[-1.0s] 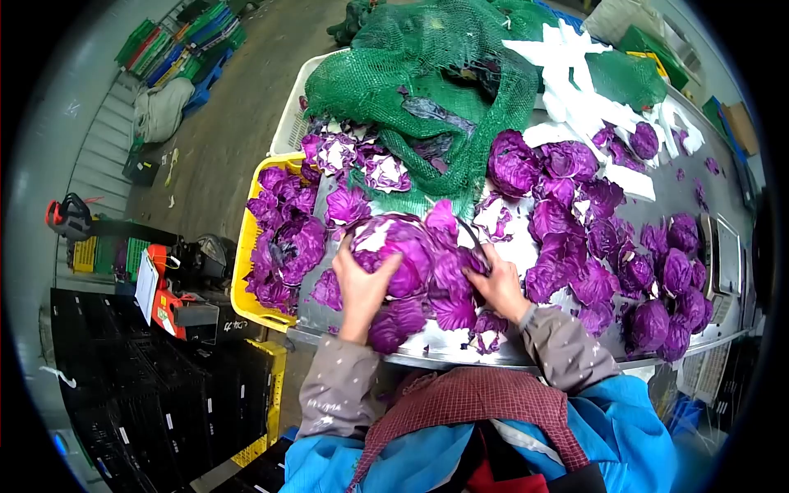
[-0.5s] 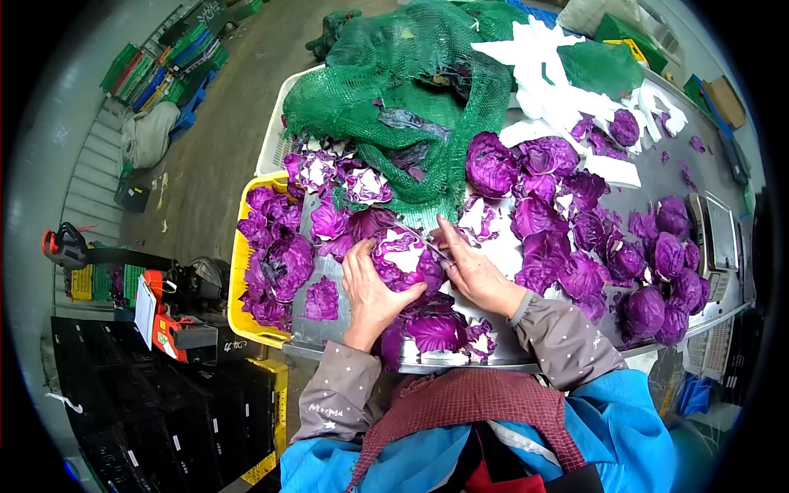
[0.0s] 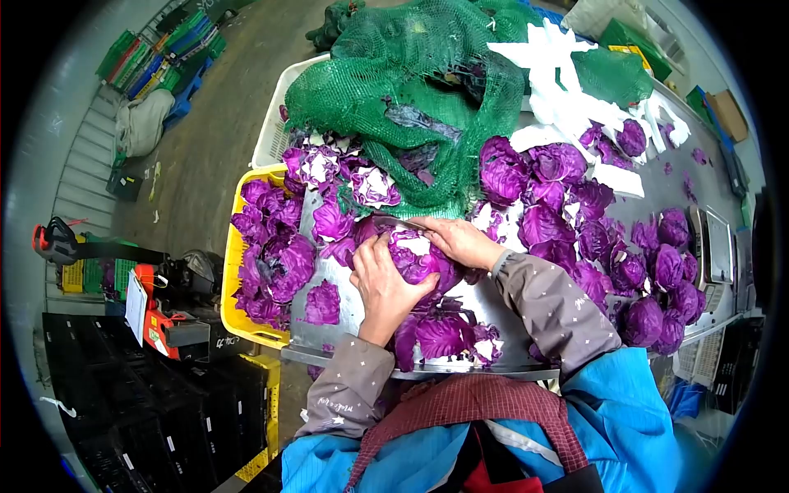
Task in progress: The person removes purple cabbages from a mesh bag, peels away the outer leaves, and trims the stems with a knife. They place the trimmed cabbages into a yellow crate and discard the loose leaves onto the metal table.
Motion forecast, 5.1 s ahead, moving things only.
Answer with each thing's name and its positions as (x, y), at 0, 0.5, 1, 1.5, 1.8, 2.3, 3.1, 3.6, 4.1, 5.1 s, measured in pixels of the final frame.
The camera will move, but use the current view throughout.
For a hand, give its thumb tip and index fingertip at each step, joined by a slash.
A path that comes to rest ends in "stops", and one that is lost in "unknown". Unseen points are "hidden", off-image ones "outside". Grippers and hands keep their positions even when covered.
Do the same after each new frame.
purple cabbage head: (413, 261) (395, 279) (418, 268) (412, 261) (409, 263) (416, 293) (439, 255) (438, 243) (442, 236) (406, 281)
knife: (409, 224) (441, 246) (450, 249) (410, 225) (391, 223) (402, 204) (431, 152) (455, 225) (445, 192) (431, 166)
left hand: (429, 276)/(385, 235) (400, 311)/(342, 281) (430, 297)/(388, 246) (427, 280)/(386, 234) (419, 276)/(374, 238) (436, 318)/(394, 283) (449, 285)/(424, 240) (457, 266)/(425, 222) (459, 259)/(424, 221) (418, 315)/(387, 268)
right hand: (428, 237)/(412, 218) (445, 262)/(444, 241) (462, 271)/(453, 236) (432, 244)/(410, 224) (403, 233)/(386, 207) (415, 215)/(417, 199) (439, 172)/(442, 161) (474, 253)/(465, 224) (460, 209)/(451, 178) (435, 206)/(444, 167)

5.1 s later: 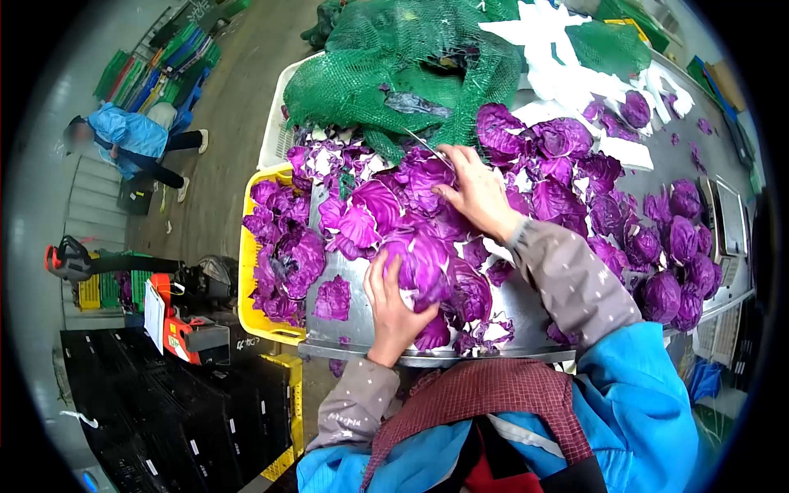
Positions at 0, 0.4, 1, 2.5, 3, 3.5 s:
purple cabbage head: (417, 266) (432, 258) (409, 224) (436, 253) (431, 261) (431, 251)
knife: (432, 149) (429, 201) (455, 193) (487, 177) (527, 185) (416, 251)
left hand: (432, 300)/(395, 255) (453, 283)/(419, 234) (431, 247)/(369, 217) (451, 285)/(404, 227) (453, 288)/(399, 251) (461, 277)/(403, 241)
right hand: (439, 189)/(445, 149) (431, 227)/(445, 219) (450, 233)/(456, 206) (473, 211)/(488, 180) (519, 206)/(520, 194) (456, 263)/(424, 244)

